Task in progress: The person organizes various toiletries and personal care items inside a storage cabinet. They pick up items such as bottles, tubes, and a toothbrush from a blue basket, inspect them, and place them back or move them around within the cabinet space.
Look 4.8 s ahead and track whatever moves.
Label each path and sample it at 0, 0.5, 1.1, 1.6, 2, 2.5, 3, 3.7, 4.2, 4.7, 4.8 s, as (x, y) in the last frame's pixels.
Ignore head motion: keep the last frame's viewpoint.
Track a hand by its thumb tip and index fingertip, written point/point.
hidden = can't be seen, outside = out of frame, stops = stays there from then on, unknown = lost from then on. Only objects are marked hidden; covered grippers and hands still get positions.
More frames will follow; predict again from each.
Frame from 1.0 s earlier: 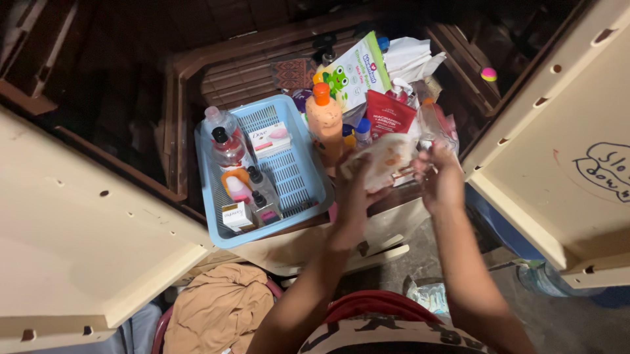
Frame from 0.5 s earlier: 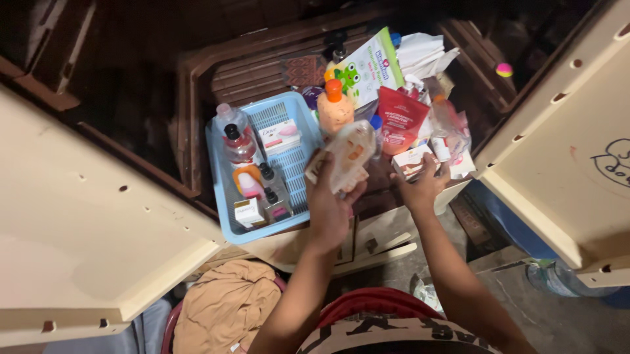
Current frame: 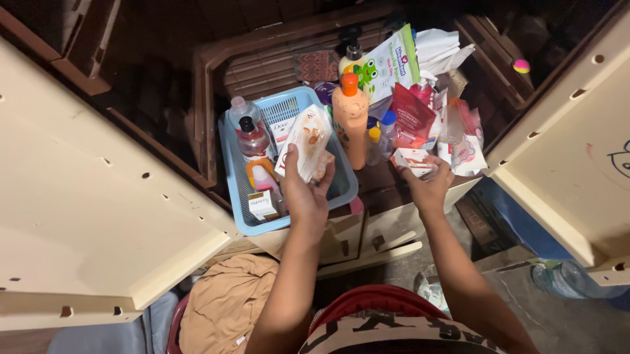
white JO soap packet: (306, 143) (306, 144) (361, 154) (394, 162) (401, 164) (391, 169) (385, 175) (370, 195) (376, 181) (359, 141) (354, 139)
small orange soap packet: (323, 165) (323, 165) (332, 154) (340, 144) (337, 149) (340, 151) (339, 162) (368, 176) (389, 163) (376, 152) (372, 149)
white and brown Dove soap box: (413, 162) (400, 168) stops
left hand: (291, 148)/(299, 139) (291, 152)/(284, 145) (351, 156)/(332, 140) (346, 154)/(327, 135) (333, 164)/(324, 143) (335, 165)/(326, 129) (346, 173)/(336, 145) (355, 171)/(378, 164) (362, 153)/(383, 145) (372, 169)/(353, 136) (368, 166)/(340, 134)
right hand: (403, 171)/(432, 159) (385, 182)/(413, 163) (410, 146)/(411, 139) (425, 140)/(427, 150) (429, 137)/(423, 144) (417, 141)/(402, 137) (407, 149)/(401, 135) (393, 152)/(371, 148) (405, 152)/(395, 139) (383, 166)/(381, 141) (384, 169)/(379, 155)

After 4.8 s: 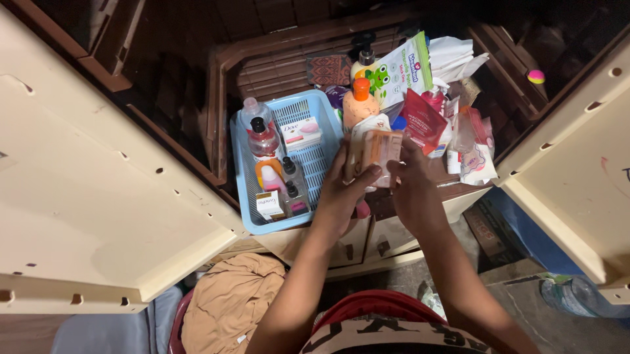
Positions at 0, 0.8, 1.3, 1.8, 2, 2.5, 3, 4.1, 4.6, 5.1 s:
white JO soap packet: (364, 144) (335, 137) (325, 141) (331, 130) (325, 107) (307, 123) (300, 143) stops
small orange soap packet: (381, 154) (367, 148) (362, 147) (344, 152) (326, 123) (316, 121) hidden (306, 155) stops
left hand: (376, 171)/(350, 138) (337, 158)/(330, 131) (320, 158)/(309, 135) (337, 151)/(323, 125) (338, 133)/(313, 106) (280, 130)/(252, 107) (269, 162)/(242, 144) (340, 146)/(322, 121) (375, 155)/(360, 131) (367, 167)/(355, 145)
right hand: (392, 175)/(388, 161) (379, 166)/(383, 137) (379, 162)/(382, 130) (362, 133)/(364, 117) (345, 119)/(352, 105) (315, 119)/(321, 98) (296, 146)/(292, 142) (436, 97)/(434, 87) (437, 129)/(458, 108) (420, 86)/(417, 77)

